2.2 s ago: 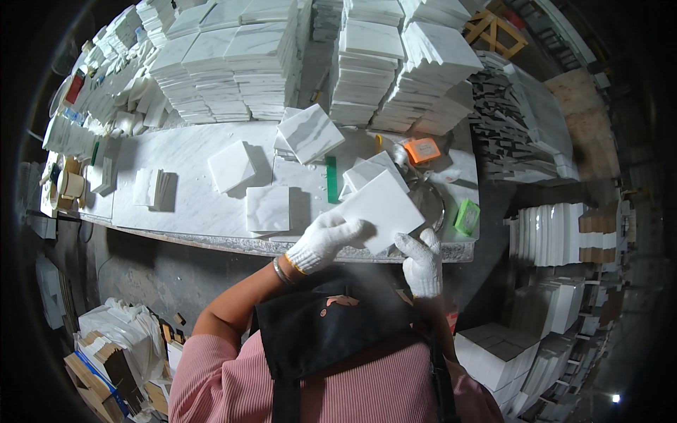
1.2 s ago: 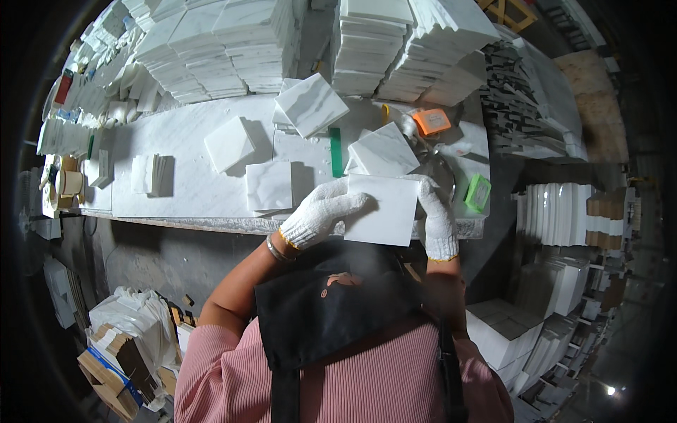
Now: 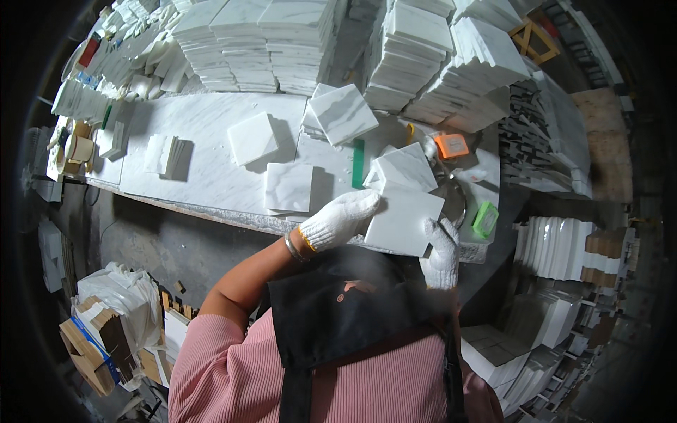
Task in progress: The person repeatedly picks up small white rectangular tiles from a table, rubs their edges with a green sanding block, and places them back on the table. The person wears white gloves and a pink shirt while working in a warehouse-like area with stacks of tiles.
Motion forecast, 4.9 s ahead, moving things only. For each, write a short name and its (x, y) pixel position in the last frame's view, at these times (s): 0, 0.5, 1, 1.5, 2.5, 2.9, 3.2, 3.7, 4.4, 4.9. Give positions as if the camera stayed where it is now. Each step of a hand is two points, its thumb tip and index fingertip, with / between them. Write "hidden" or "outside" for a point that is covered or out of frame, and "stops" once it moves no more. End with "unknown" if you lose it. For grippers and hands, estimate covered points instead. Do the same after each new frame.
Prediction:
white square marble tile: (404, 220) (404, 203) (395, 199) (405, 210) (416, 215) (416, 203) (415, 190) (416, 186) (425, 213) (421, 219)
left hand: (378, 203)/(383, 206) (361, 222)/(375, 210) (368, 211)/(377, 198) (382, 213)/(386, 192) (396, 219)/(394, 197) (405, 189)/(401, 183) (416, 169)/(415, 145) (394, 184)/(395, 148) (422, 207)/(420, 199) (418, 212)/(413, 204)
right hand: (426, 221)/(426, 225) (430, 211)/(428, 205) (411, 219)/(413, 219) (422, 234)/(421, 231) (447, 194)/(458, 175) (448, 205)/(450, 191) (435, 207)/(429, 206) (432, 203)/(423, 203) (459, 227)/(461, 222) (435, 231)/(443, 228)

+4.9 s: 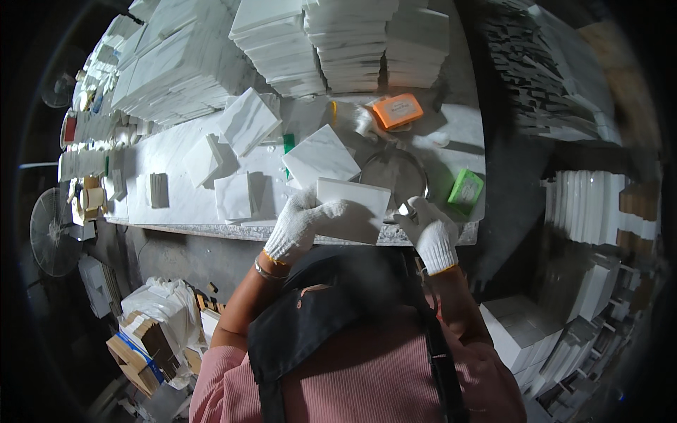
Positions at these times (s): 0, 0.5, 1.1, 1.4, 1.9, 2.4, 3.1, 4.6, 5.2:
white square marble tile: (351, 210) (354, 225) (356, 217) (357, 217) (367, 215) (369, 215) (370, 213) (359, 217) (367, 213)
flat metal scraper blade: (405, 210) (402, 215) (412, 189) stops
left hand: (340, 205)/(344, 193) (343, 217)/(347, 209) (345, 210)/(349, 205) (346, 210)/(350, 204) (359, 207)/(365, 202) (363, 208)/(366, 201) (361, 206)/(365, 202) (348, 210)/(352, 203) (357, 207)/(360, 198)
right hand: (400, 214)/(412, 208) (414, 210)/(415, 209) (416, 188)/(415, 179) (411, 191)/(410, 182) (438, 195)/(431, 182) (437, 202)/(431, 187) (438, 197)/(433, 182) (412, 192)/(412, 183) (434, 197)/(427, 183)

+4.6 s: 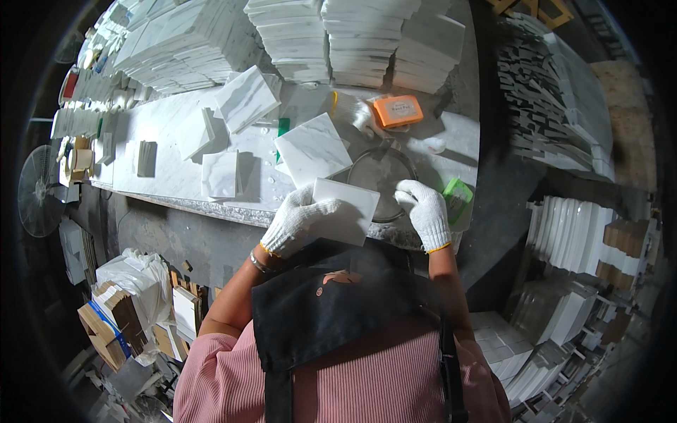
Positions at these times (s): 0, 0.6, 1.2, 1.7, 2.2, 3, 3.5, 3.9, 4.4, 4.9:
white square marble tile: (344, 211) (353, 208) (353, 209) (352, 209) (351, 209) (347, 207) (352, 197) stops
flat metal scraper blade: (399, 195) (402, 192) (399, 192) (406, 193) (401, 198) (411, 204) stops
small white glue bottle: (434, 145) (434, 145) (434, 145) (434, 145) (434, 145) (434, 145) (444, 144) (431, 183) (425, 192) (423, 193)
left hand: (333, 202)/(338, 196) (343, 201)/(347, 192) (344, 201)/(348, 192) (342, 200)/(346, 192) (343, 201)/(347, 193) (337, 197)/(345, 195) (341, 188)/(348, 185) stops
right hand: (399, 194)/(400, 185) (422, 201)/(417, 186) (420, 202)/(417, 187) (423, 203)/(420, 188) (421, 206)/(416, 191) (426, 183)/(440, 170) (432, 153)/(436, 142) (424, 196)/(430, 171) (421, 202)/(423, 182) (418, 204)/(422, 184)

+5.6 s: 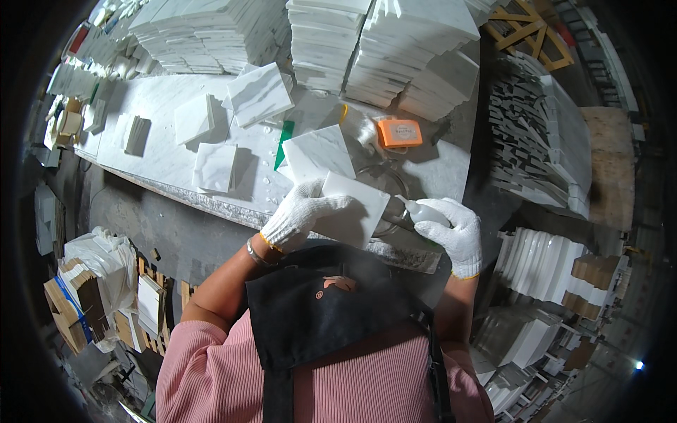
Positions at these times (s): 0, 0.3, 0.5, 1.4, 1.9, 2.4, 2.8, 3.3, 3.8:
white square marble tile: (351, 210) (351, 207) (349, 207) (340, 211) (337, 211) (346, 212) stops
flat metal scraper blade: (398, 221) (398, 221) (398, 221) (388, 216) (388, 217) (408, 204) (400, 204) (402, 203) (410, 209)
small white glue bottle: (425, 214) (444, 198) (437, 178) (429, 174) stops
left hand: (345, 200)/(349, 195) (345, 202)/(348, 194) (343, 203)/(345, 194) (332, 205)/(333, 197) (327, 207)/(329, 198) (339, 207)/(340, 197) (343, 207)/(346, 197) stops
right hand: (418, 225)/(420, 205) (434, 199)/(441, 184) (430, 183)/(442, 173) (398, 224)/(396, 216) (392, 216)/(392, 209) (424, 218)/(424, 206) (418, 218)/(418, 206) (420, 220)/(421, 206) (425, 223)/(424, 211)

